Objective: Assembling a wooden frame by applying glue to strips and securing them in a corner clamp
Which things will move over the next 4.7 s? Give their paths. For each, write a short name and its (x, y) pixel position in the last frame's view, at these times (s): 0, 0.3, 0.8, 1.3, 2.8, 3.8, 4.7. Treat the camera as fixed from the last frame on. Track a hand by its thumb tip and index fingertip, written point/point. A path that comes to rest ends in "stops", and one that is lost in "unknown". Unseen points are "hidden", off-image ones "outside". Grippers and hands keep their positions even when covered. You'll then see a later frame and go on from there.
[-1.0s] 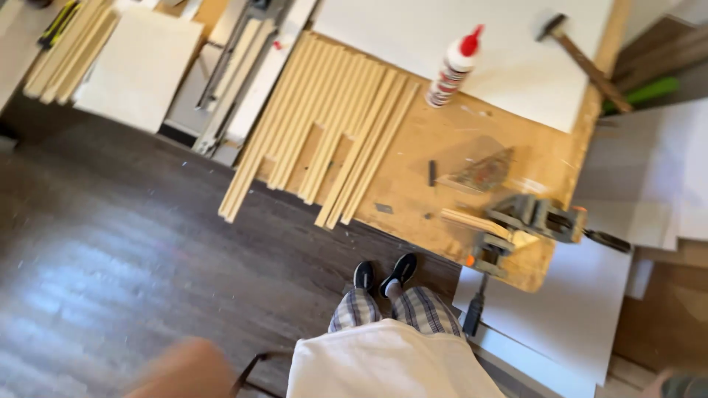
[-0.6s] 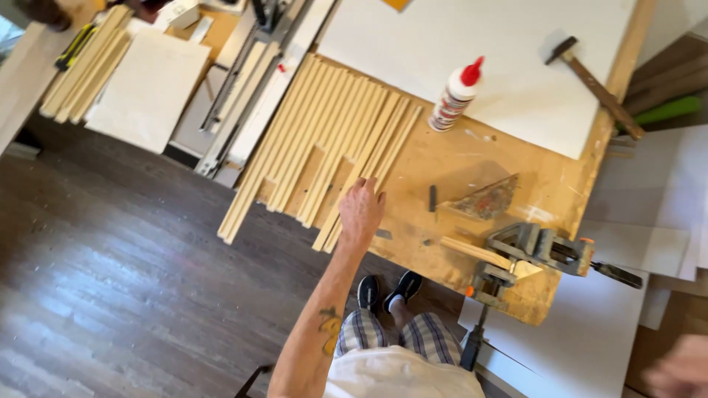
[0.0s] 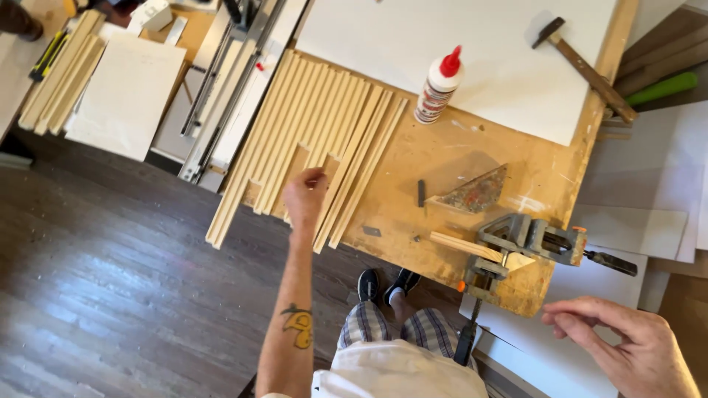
long pale wooden strip: (368, 172) (368, 172) (368, 172) (371, 172) (459, 320) (526, 296) (513, 303)
long pale wooden strip: (354, 171) (354, 171) (354, 171) (354, 171) (329, 211) (435, 267) (490, 319)
left hand: (326, 181)/(327, 174) (304, 203)/(306, 203) (319, 233)/(314, 224) (358, 219)/(350, 209) (335, 200)/(330, 189) (431, 267)/(432, 257) (507, 301)/(549, 259)
right hand: (563, 324)/(545, 314) (548, 321)/(540, 306) (544, 324)/(533, 311) (534, 328)/(521, 310) (507, 303)/(504, 290) (566, 276)/(575, 258) (561, 274)/(569, 259)

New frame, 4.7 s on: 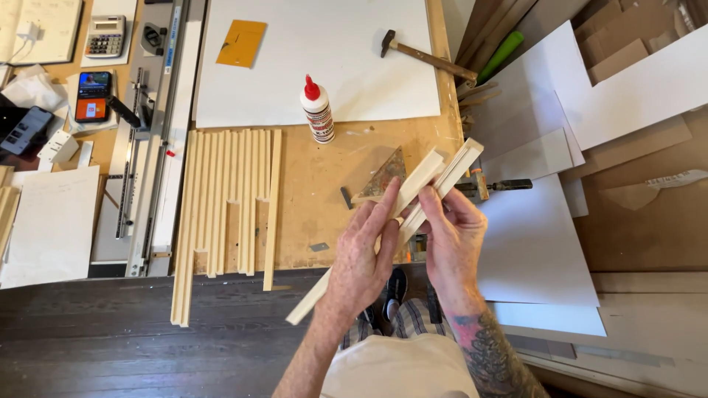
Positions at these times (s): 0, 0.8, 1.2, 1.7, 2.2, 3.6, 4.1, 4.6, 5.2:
white glue bottle with red cap: (316, 112) (316, 112) (316, 112) (316, 112) (316, 112) (316, 112) (316, 112) (348, 138) (465, 90)
long pale wooden strip: (407, 229) (388, 250) (395, 259) (400, 258) (392, 252) (327, 238) (279, 282) (248, 351) (222, 396)
long pale wooden strip: (366, 235) (363, 249) (379, 253) (383, 253) (374, 246) (316, 238) (266, 287) (238, 356) (212, 389)
left hand: (391, 225)/(394, 179) (402, 241)/(427, 203) (417, 252)/(438, 218) (411, 261)/(430, 229) (411, 252)/(423, 217) (374, 217)/(373, 191) (325, 242)/(312, 211) (289, 296)/(273, 269) (270, 306)/(252, 281)
right hand: (426, 192)/(428, 179) (467, 191)/(469, 182) (472, 210)/(474, 204) (463, 225)/(475, 215) (449, 216)/(463, 211) (392, 190)/(397, 185) (353, 133)/(313, 153) (367, 108)/(342, 119) (374, 163)/(382, 135)

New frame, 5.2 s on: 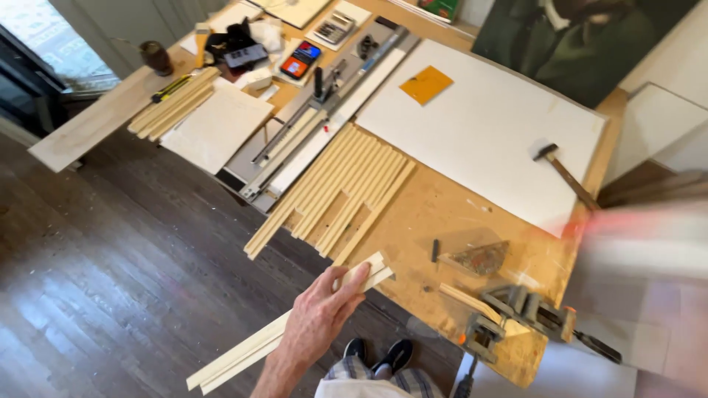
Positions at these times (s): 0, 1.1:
white glue bottle with red cap: (647, 238) (586, 234)
long pale wooden strip: (297, 333) (341, 329)
long pale wooden strip: (285, 322) (333, 314)
left hand: (361, 292)/(365, 263) (405, 321)/(424, 298)
right hand: (509, 240)/(530, 224) (630, 238)/(578, 207)

